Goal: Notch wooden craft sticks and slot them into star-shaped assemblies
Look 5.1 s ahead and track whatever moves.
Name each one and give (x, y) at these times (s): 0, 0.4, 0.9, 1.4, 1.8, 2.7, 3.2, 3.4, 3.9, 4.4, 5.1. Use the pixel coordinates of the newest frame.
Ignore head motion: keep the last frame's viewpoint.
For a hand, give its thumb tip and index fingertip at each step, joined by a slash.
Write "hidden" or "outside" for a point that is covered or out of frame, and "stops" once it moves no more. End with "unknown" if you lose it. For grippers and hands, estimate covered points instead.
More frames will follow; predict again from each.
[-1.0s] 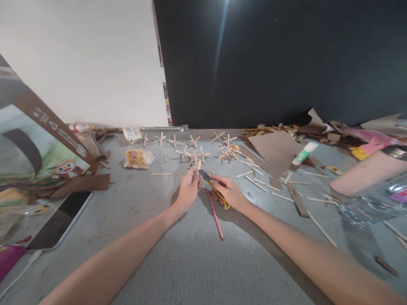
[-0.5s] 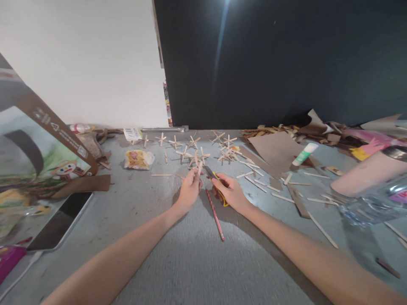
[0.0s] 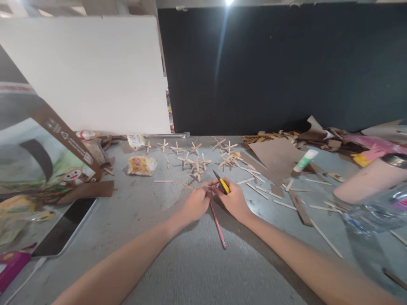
wooden craft stick: (209, 187) (208, 187) (207, 188) (208, 188) (209, 186) (210, 186) (205, 177) (203, 174) (199, 173) (200, 174) (202, 175)
left hand: (209, 194)/(217, 187) (209, 192)/(217, 187) (209, 195)/(217, 187) (208, 196)/(216, 187) (207, 196)/(215, 184) (209, 193)/(214, 181) (206, 182)/(207, 179) (206, 179)/(203, 181) (202, 176)/(200, 176) (204, 178)/(202, 178) (204, 180)/(204, 182)

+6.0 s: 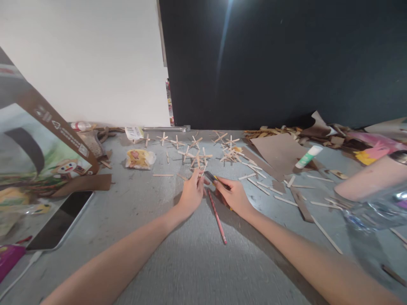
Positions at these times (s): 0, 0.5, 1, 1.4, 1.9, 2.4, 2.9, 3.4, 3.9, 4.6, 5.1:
yellow and black utility knife: (220, 182) (219, 183) (216, 190) (218, 189) (214, 190) (216, 183) (214, 183) (215, 183) stops
left hand: (207, 176)/(206, 176) (204, 172)/(203, 177) (201, 169)/(203, 181) (200, 168)/(202, 181) (200, 168)/(198, 184) (198, 167)/(199, 181) (199, 166)/(196, 181) (198, 166)/(198, 181) (199, 172)/(200, 182) (197, 177)/(202, 177) (198, 184)/(202, 171)
right hand: (213, 181)/(209, 188) (213, 181)/(207, 185) (212, 183)/(204, 183) (212, 182)/(206, 185) (208, 188)/(207, 193) (213, 179)/(209, 183) (210, 185)/(203, 179) (211, 183)/(205, 181) (213, 182)/(206, 176) (214, 183)/(206, 177) (215, 183)/(206, 181)

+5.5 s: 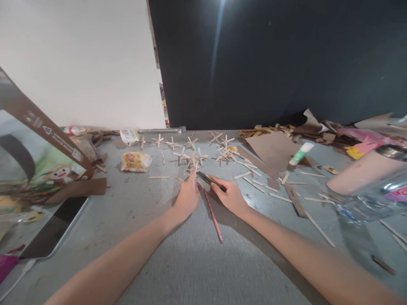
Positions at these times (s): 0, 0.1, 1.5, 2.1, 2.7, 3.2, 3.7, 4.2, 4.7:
left hand: (195, 183)/(198, 170) (194, 187)/(199, 170) (196, 178)/(199, 174) (194, 172)/(194, 173) stops

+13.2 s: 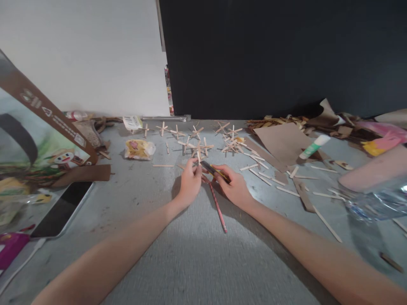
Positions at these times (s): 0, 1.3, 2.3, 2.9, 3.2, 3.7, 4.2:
yellow and black utility knife: (217, 172) (217, 173) (216, 174) (217, 175) (217, 175) (218, 172) (228, 167)
wooden craft stick: (199, 158) (200, 158) (199, 159) (199, 159) (200, 159) (199, 159) (212, 163)
left hand: (202, 165)/(201, 161) (198, 160)/(201, 171) (200, 158)/(199, 170) (200, 157)/(199, 169) (200, 158)/(199, 169) (200, 156)/(201, 168) (210, 169)/(212, 170)

